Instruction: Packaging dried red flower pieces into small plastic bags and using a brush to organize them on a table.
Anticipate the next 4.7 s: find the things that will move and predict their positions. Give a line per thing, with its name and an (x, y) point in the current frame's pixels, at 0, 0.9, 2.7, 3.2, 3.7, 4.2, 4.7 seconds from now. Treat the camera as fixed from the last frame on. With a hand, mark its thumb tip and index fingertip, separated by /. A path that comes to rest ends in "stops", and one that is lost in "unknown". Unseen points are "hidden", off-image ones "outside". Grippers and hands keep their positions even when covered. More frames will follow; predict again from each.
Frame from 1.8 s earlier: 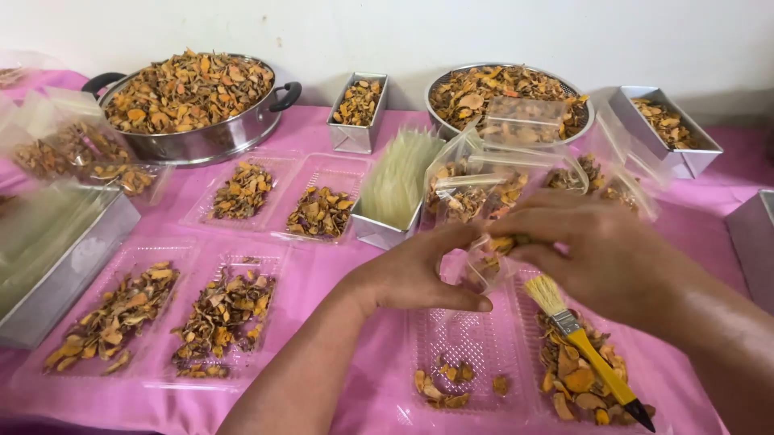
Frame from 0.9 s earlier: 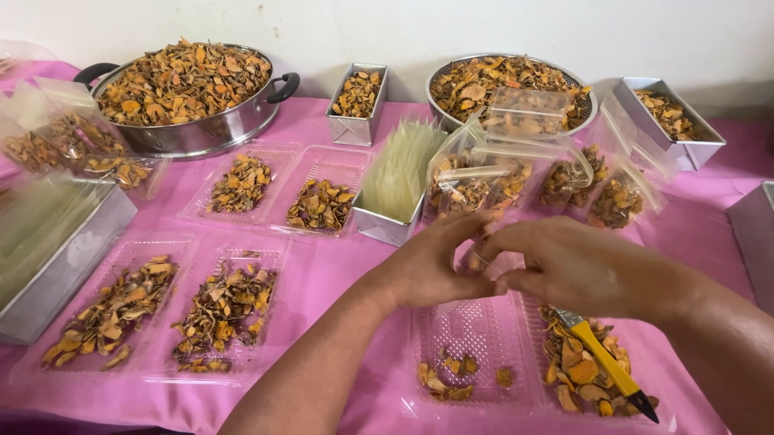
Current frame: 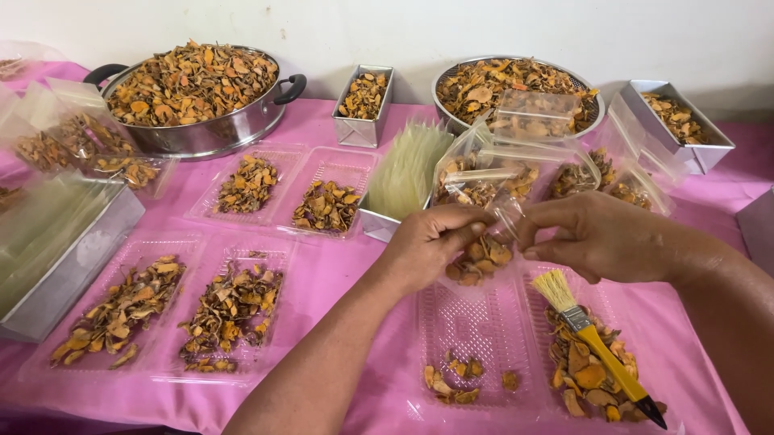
small clear zip bag of dried pieces: (486, 244) (491, 233) (482, 222) (481, 222) (480, 217) stops
left hand: (481, 230)/(496, 219) (479, 219)/(491, 201) (461, 208)/(470, 193) (456, 203)/(462, 186) stops
right hand: (528, 252)/(531, 268) (527, 238)/(508, 238) unknown

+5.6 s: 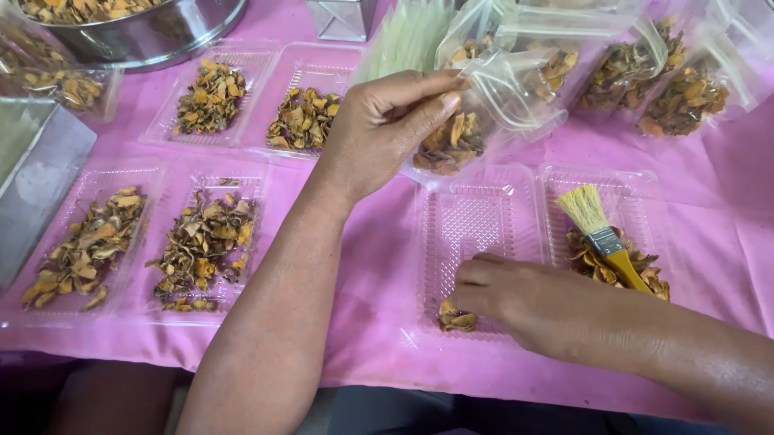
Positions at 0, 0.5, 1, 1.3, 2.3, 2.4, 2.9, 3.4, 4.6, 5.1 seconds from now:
small clear zip bag of dried pieces: (472, 123) (473, 125) (476, 123) (475, 130) (478, 145) (481, 144) (478, 124) (481, 117) (482, 181) (480, 120)
small clump of dried orange pieces: (458, 314) (460, 319) (469, 308) (506, 265) (573, 88) (563, 86) (527, 76) hidden hidden hidden
left hand: (451, 104)/(466, 81) (462, 111)/(473, 85) (463, 113)/(478, 89) (464, 116)/(479, 94) (469, 124)/(490, 109) (469, 124)/(488, 109) (459, 101)/(473, 83) (449, 96)/(464, 76) (485, 149)/(500, 136) (451, 104)/(458, 84)
right hand: (505, 313)/(466, 323) (463, 326)/(439, 320) (472, 319)/(458, 320) (505, 279)/(497, 283) (562, 117)/(548, 92) (550, 110)/(539, 82) (526, 76)/(520, 57) (549, 69)/(544, 47) (541, 159)/(547, 192) (579, 193)/(574, 209)

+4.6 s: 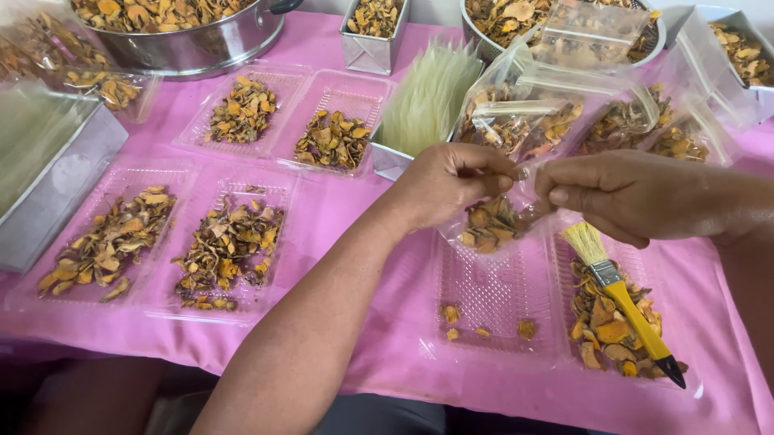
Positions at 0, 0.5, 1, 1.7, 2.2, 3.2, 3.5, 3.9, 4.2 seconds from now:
small clear zip bag of dried pieces: (503, 211) (507, 157) (507, 153) (504, 151) (508, 155) stops
left hand: (510, 183)/(523, 173) (482, 142)/(490, 125) (478, 137)/(482, 114) (475, 130)/(478, 114) (483, 135)/(492, 125) (476, 134)/(483, 115) stops
right hand: (557, 197)/(560, 226) (596, 228)/(591, 241) (538, 337)/(529, 344) (524, 156)/(515, 148) (593, 96)/(586, 72) (552, 337)/(530, 353) (508, 341)/(506, 349) (505, 344)/(458, 354) (505, 345)/(479, 359)

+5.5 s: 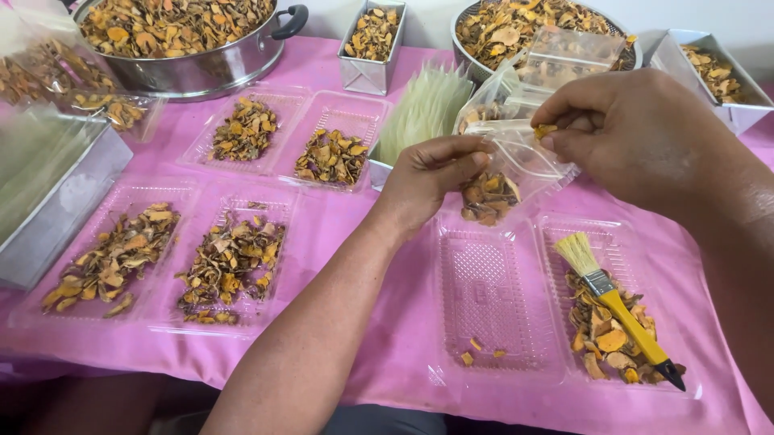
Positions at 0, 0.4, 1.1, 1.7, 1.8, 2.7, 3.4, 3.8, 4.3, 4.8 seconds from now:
small clear zip bag of dried pieces: (508, 178) (513, 179) (508, 177) (511, 179) (509, 179) (510, 179) (513, 180) (512, 177) (516, 185) (513, 198)
left hand: (484, 159)/(489, 144) (485, 162)/(491, 146) (482, 160)/(486, 140) (482, 157)/(488, 139) (482, 157)/(488, 140) (484, 159)/(491, 139) (486, 160)/(492, 146) (488, 160)/(493, 142) (494, 167)/(500, 152) (504, 173)/(507, 164)
right hand: (554, 142)/(540, 135) (550, 142)/(536, 140) (494, 351)/(471, 335) (509, 345)/(500, 352) (503, 345)/(499, 354) (491, 344)/(476, 357) (564, 136)/(554, 129) (558, 145)/(560, 141) (541, 166)/(551, 175) (537, 180)/(539, 173)

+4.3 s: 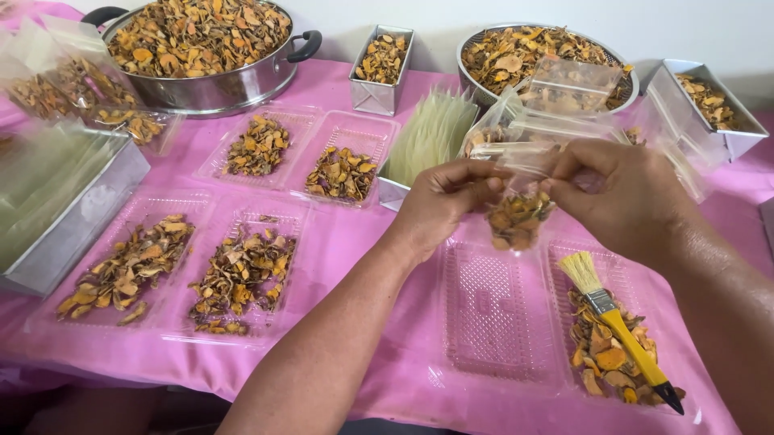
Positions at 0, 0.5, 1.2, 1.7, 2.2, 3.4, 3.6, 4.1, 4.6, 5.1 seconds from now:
small clear zip bag of dried pieces: (520, 205) (518, 218) (513, 221) (516, 232) (508, 227) (518, 205) (514, 206) (512, 231) (535, 168) (553, 170)
left hand: (499, 188)/(505, 175) (508, 194)/(511, 186) (514, 200)/(517, 190) (517, 207)/(525, 197) (513, 195)/(514, 188) (494, 183)/(502, 182) (493, 182)/(496, 180) (505, 196)/(510, 191) (490, 183)/(488, 179) (496, 189)/(502, 180)
right hand: (544, 188)/(553, 197) (540, 201)/(542, 195) (530, 210)/(525, 194) (530, 209)/(530, 208) (525, 198)/(518, 193) (561, 190)/(560, 180) (559, 191)/(557, 183) (545, 189)/(546, 200) (600, 144)/(597, 149) (621, 139)/(606, 154)

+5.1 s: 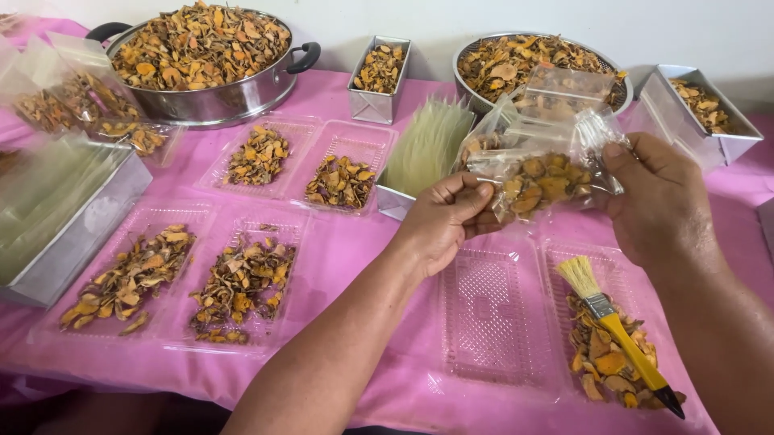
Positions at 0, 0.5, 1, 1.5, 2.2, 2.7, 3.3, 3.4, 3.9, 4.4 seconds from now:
small clear zip bag of dried pieces: (544, 176) (559, 180) (559, 180) (611, 188) (617, 203) stops
yellow-handled brush: (614, 327) (614, 327) (614, 327) (614, 327) (614, 327) (575, 352) (608, 322) (607, 347) (597, 328) (617, 357)
open clear plastic clamshell tray: (550, 319) (550, 319) (550, 319) (550, 319) (550, 319) (515, 335) (487, 333) (488, 332) (494, 326) (495, 325)
left hand: (489, 196)/(495, 187) (516, 222)/(494, 153) (506, 213)/(498, 196) (520, 269)/(519, 268) (512, 282)/(509, 284) outside/(531, 395) (473, 428)/(509, 389) (469, 428)/(506, 385) (463, 416)/(500, 379) (463, 422)/(500, 377)
right hand: (610, 145)/(596, 160) (623, 156)/(612, 170) (630, 170)/(612, 170) (650, 175)/(639, 168) (623, 287)/(615, 284) (575, 371)/(567, 335) (620, 324)/(590, 318) (615, 345)/(590, 347) (606, 334)/(578, 328) (624, 355)/(606, 369)

